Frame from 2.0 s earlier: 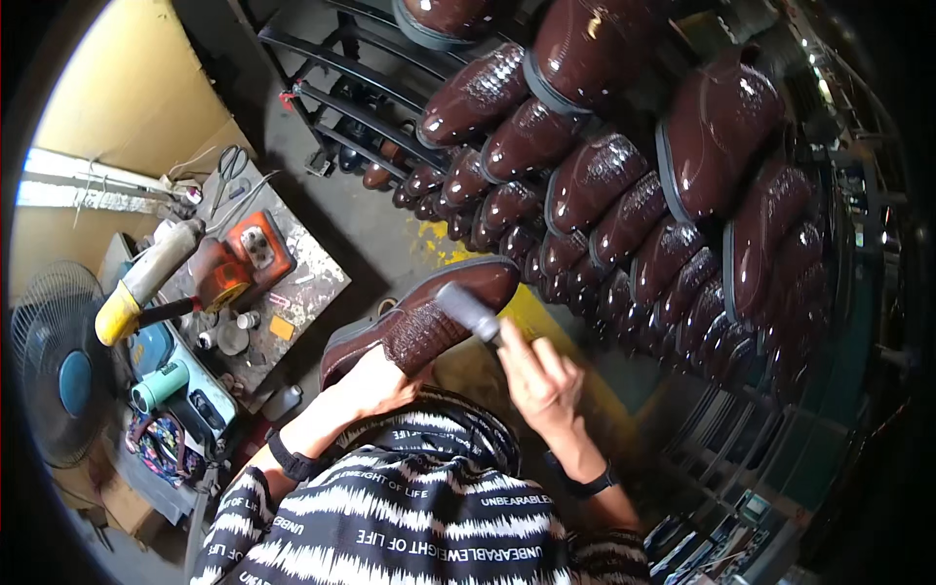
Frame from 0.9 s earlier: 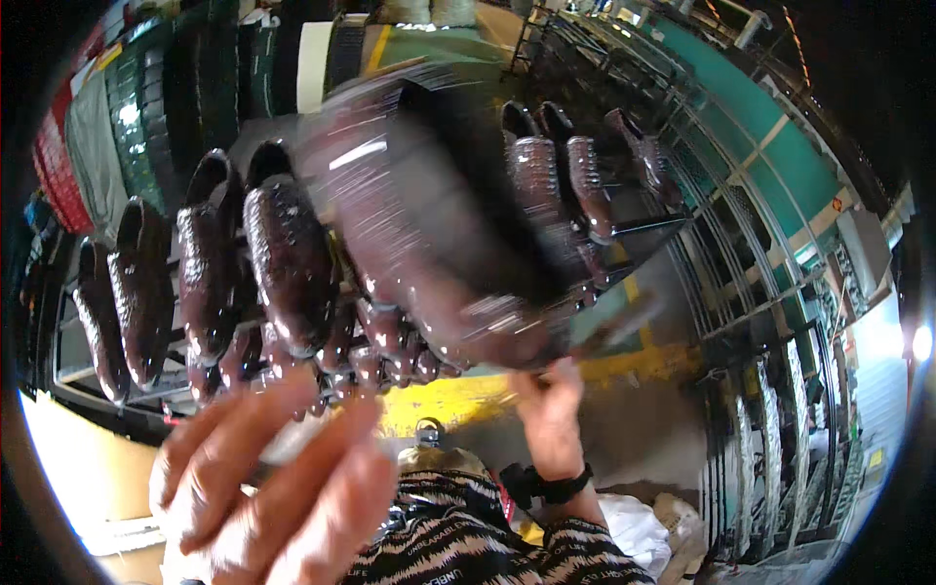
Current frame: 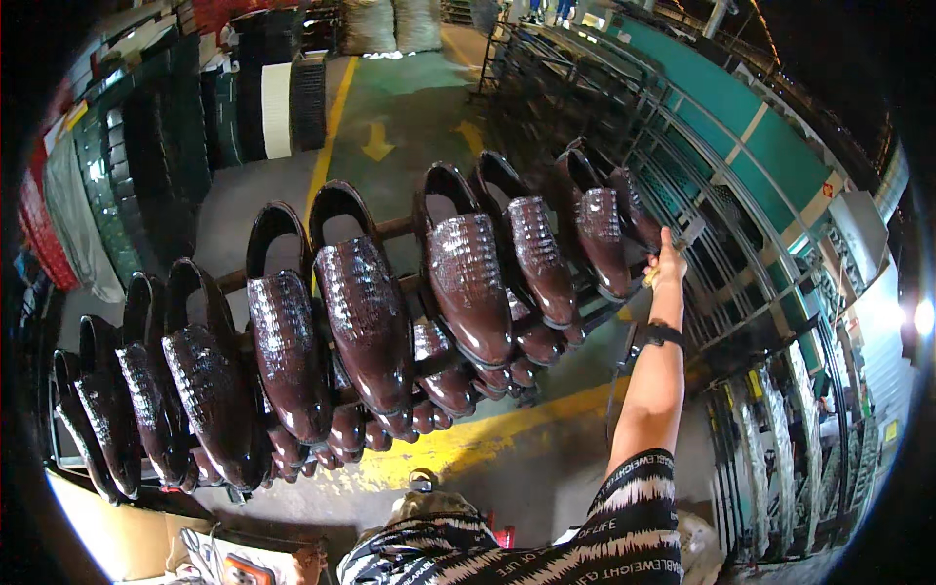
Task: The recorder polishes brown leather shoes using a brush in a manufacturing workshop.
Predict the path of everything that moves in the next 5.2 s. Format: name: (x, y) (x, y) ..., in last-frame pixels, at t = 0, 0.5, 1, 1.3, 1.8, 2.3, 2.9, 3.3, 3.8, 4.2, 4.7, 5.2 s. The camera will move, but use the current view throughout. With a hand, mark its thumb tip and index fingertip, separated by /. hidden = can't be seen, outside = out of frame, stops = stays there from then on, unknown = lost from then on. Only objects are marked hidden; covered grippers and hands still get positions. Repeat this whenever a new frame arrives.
small gray polishing brush with wooden handle: (679, 249) (637, 282) (496, 378) (241, 493) (251, 528) (238, 519) (210, 539) (213, 537) (215, 534) (207, 544) (254, 516) (254, 556)
glossy brown leather shoe: (632, 205) (653, 180) (250, 354) outside outside outside outside outside outside outside (216, 579) outside
left hand: (324, 542)/(327, 542) (317, 522)/(318, 518) (316, 564)/(321, 559) outside outside outside outside unknown
right hand: (666, 224)/(661, 247) (691, 227)/(681, 229) (446, 413)/(458, 381) (261, 547)/(260, 510) (263, 549)/(273, 550) (240, 542)/(252, 533) (211, 557)/(224, 552) (215, 555)/(226, 553) (233, 564)/(219, 539) (221, 568)/(209, 547) (258, 532)/(270, 533) outside/(258, 565)

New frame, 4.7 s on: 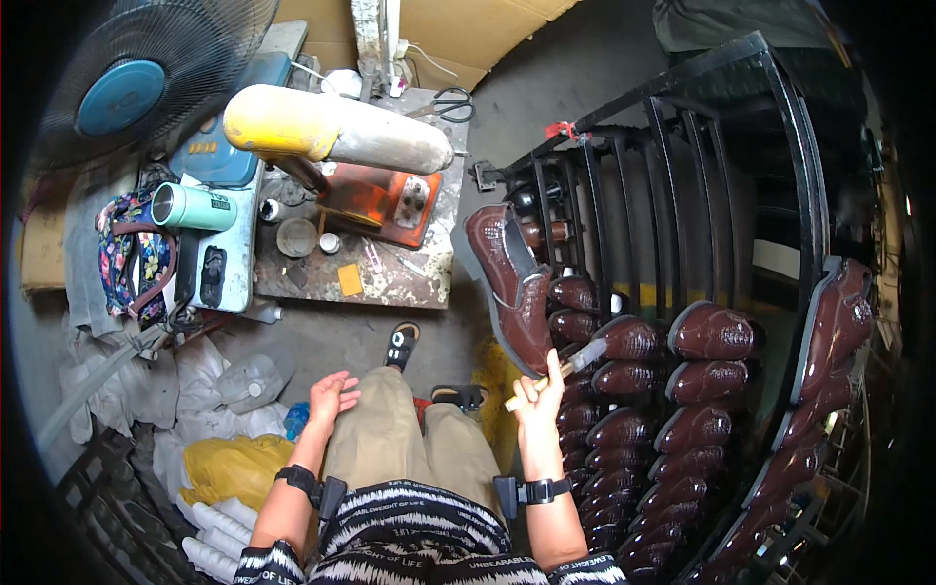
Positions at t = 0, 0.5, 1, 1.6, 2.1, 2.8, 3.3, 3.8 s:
small gray polishing brush with wooden handle: (579, 360) (577, 422) (587, 401) (606, 443) (615, 425) (540, 458) (528, 478) (618, 440)
glossy brown leather shoe: (510, 290) (476, 338) (508, 414) (516, 465) (501, 466) (478, 484) (475, 490) (490, 493)
left hand: (340, 377)/(347, 372) (484, 374)/(475, 349) (477, 441)/(495, 422) (488, 494)/(501, 470) (471, 496)/(485, 474) (461, 504)/(473, 478) (456, 508)/(464, 492) (491, 518)/(474, 476)
right hand: (552, 351)/(541, 357) (506, 418)/(542, 393) (598, 438)/(609, 411) (602, 478)/(610, 458) (622, 453)/(636, 431) (557, 482)/(560, 463) (543, 498)/(547, 482) (610, 469)/(618, 445)

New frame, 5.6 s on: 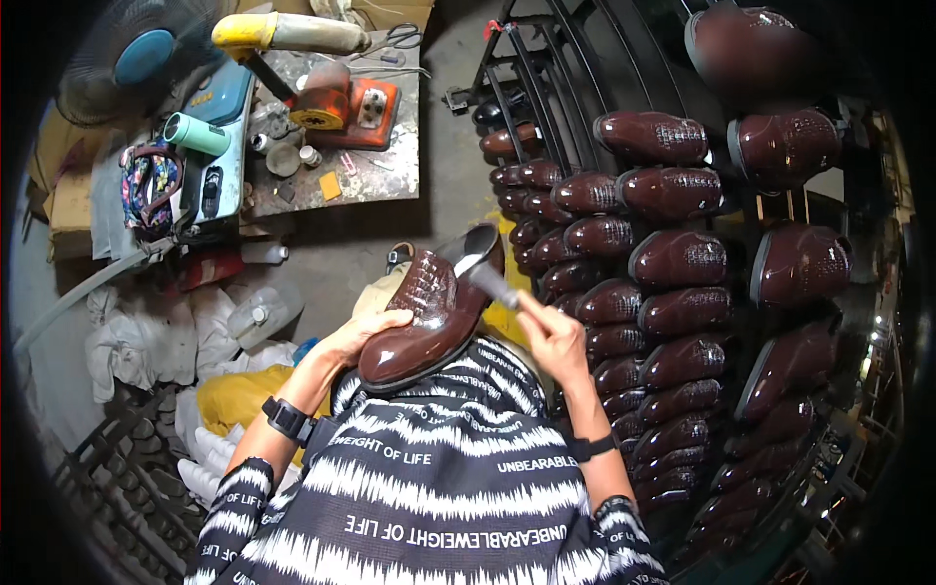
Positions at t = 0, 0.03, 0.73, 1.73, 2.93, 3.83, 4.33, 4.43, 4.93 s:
small gray polishing brush with wooden handle: (499, 288) (510, 282) (434, 365) (441, 352) (447, 337) (488, 291) (560, 243) (577, 259) (506, 250)
glossy brown leather shoe: (431, 310) (432, 312) (436, 304) (433, 306) (434, 295) (432, 306) (435, 280) (436, 253) (433, 223)
left hand: (411, 317)/(420, 281) (411, 316)/(419, 283) (411, 305)/(427, 302) (413, 305)/(426, 304) (414, 298)/(429, 293) (411, 315)/(426, 298) (407, 303)/(423, 292) (407, 283)/(424, 275) (396, 243)/(372, 194)
right hand: (522, 324)/(519, 298) (528, 319)/(526, 294) (480, 375)/(465, 354) (493, 362)/(476, 345) (485, 347)/(474, 327) (515, 320)/(514, 299) (564, 282)/(567, 251) (546, 288)/(537, 253) (469, 293)/(489, 236)

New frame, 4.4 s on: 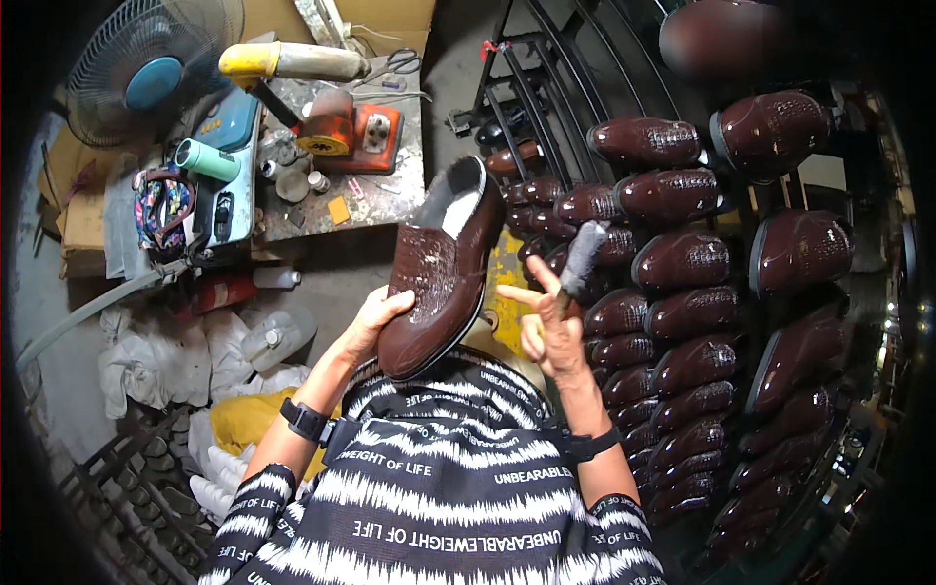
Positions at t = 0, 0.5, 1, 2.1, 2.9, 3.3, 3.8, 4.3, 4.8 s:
small gray polishing brush with wooden handle: (578, 268) (506, 260) (504, 247) (435, 329) (441, 317) (432, 317) (495, 272) (437, 305) (456, 316)
glossy brown leather shoe: (440, 269) (435, 238) (413, 302) (419, 313) (417, 319) (417, 316) (422, 318) (414, 305) (415, 304)
left hand: (414, 298)/(431, 291) (399, 258)/(376, 212) (434, 327)/(436, 328) (453, 342)/(457, 350) (448, 357)/(436, 376) (446, 351)/(422, 375) (455, 352)/(441, 366) (452, 346)/(455, 340) (451, 344)/(433, 358)
right hand: (548, 297)/(540, 265) (473, 304)/(489, 249) (519, 300)/(528, 255) (465, 364)/(459, 323) (478, 356)/(466, 324) (477, 363)/(466, 332) (510, 321)/(516, 279) (483, 334)/(473, 303) (490, 341)/(481, 311)

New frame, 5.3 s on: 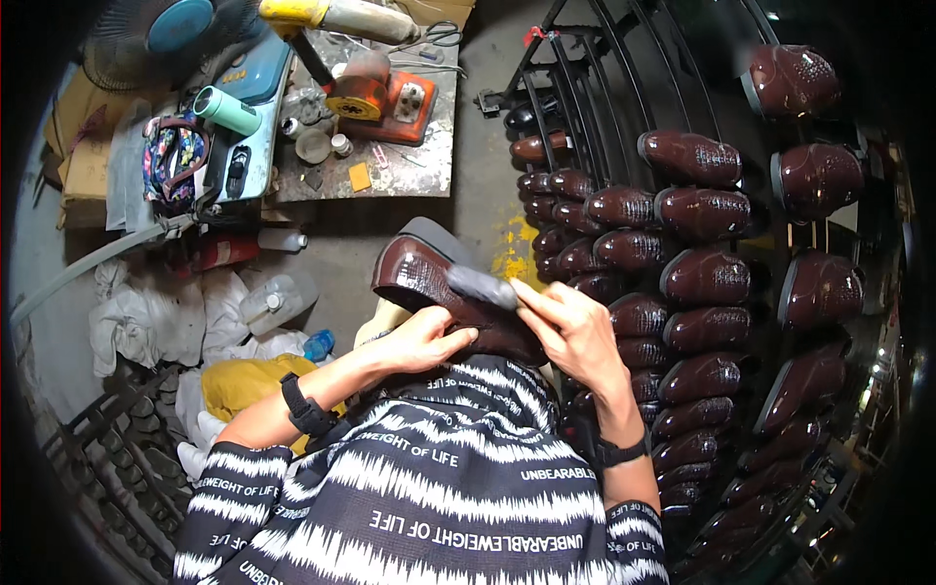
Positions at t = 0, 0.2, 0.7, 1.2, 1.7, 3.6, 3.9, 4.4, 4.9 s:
small gray polishing brush with wooden handle: (490, 290) (479, 291) (531, 298) (500, 282) (513, 267) hidden outside (596, 488) (618, 434)
glossy brown leather shoe: (453, 290) (453, 293) (456, 292) (449, 275) (450, 251) (691, 575) hidden hidden hidden
glossy brown leather shoe: hidden hidden hidden hidden hidden hidden hidden (713, 173) (589, 125)
left hand: (470, 334)/(459, 334) (483, 334)/(477, 328) (446, 323)/(450, 312) (447, 311)/(451, 303) (445, 292)/(428, 304) (629, 332)/(629, 329) (667, 227)/(683, 202) (688, 169)/(677, 153) (575, 125)/(552, 133)
right hand: (523, 308)/(516, 282) (519, 310)/(509, 284) (559, 324)/(558, 295) (527, 320)/(529, 291) (525, 310)/(536, 286) outside/(648, 584) (628, 580)/(623, 575) (597, 473)/(580, 477) (607, 415)/(591, 426)

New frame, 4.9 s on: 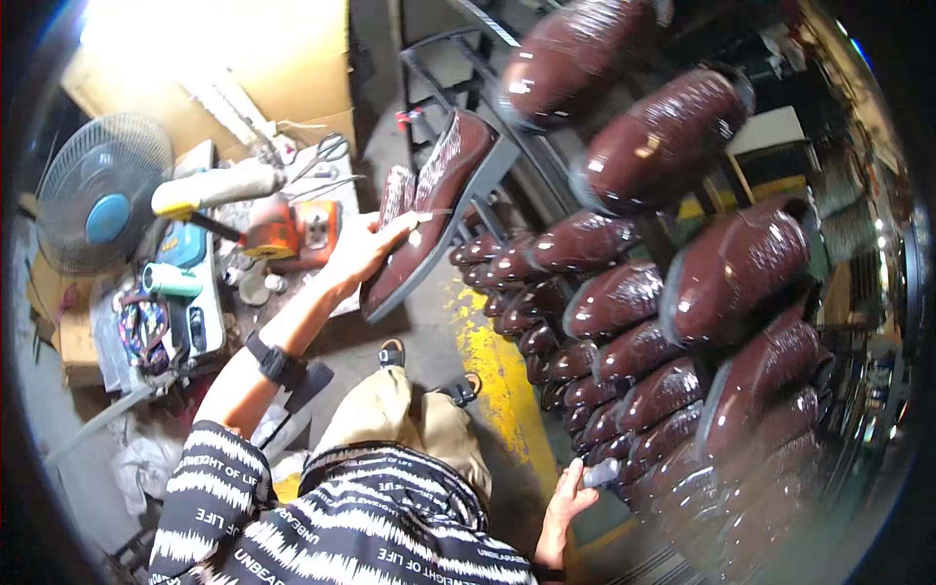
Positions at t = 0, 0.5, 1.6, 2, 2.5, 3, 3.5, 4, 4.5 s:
small gray polishing brush with wooden handle: (597, 475) (516, 362) (545, 324) (448, 338) (424, 296) (400, 217) (389, 209) (382, 204) (403, 230)
glossy brown leather shoe: (434, 212) (356, 290) (353, 295) (384, 256) (381, 241) (362, 193) (351, 170) (346, 181) (357, 223)
left hand: (415, 223)/(407, 234) (334, 320)/(340, 315) (326, 325)/(328, 298) (364, 305)/(358, 282) (376, 298)/(360, 280) (340, 377)/(336, 368) (349, 388)/(348, 378) (341, 384)/(344, 378) (341, 383)/(344, 378)
right hand: (578, 462)/(566, 476) (498, 390)/(500, 371) (524, 353)/(531, 338) (405, 353)/(426, 329) (389, 313)/(424, 281) (377, 243)/(397, 209) (365, 227)/(385, 193) (358, 228)/(380, 196) (371, 262)/(388, 237)

